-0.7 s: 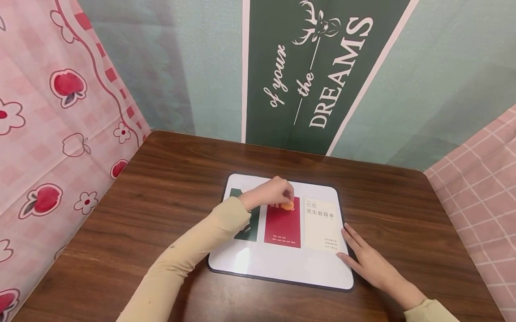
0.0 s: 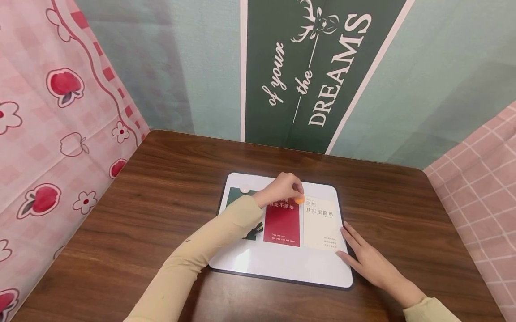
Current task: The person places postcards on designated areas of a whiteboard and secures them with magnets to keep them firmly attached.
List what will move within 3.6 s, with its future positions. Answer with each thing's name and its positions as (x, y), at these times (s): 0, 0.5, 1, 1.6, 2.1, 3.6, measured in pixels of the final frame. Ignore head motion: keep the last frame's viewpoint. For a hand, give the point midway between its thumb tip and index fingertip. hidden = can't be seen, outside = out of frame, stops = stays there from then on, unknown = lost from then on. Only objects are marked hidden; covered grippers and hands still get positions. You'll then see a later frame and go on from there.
orange round magnet: (300, 199) (308, 196) (313, 194) (317, 194) (321, 197) (319, 199)
left hand: (310, 197) (317, 193) (322, 192) (325, 192) (329, 193) (325, 197)

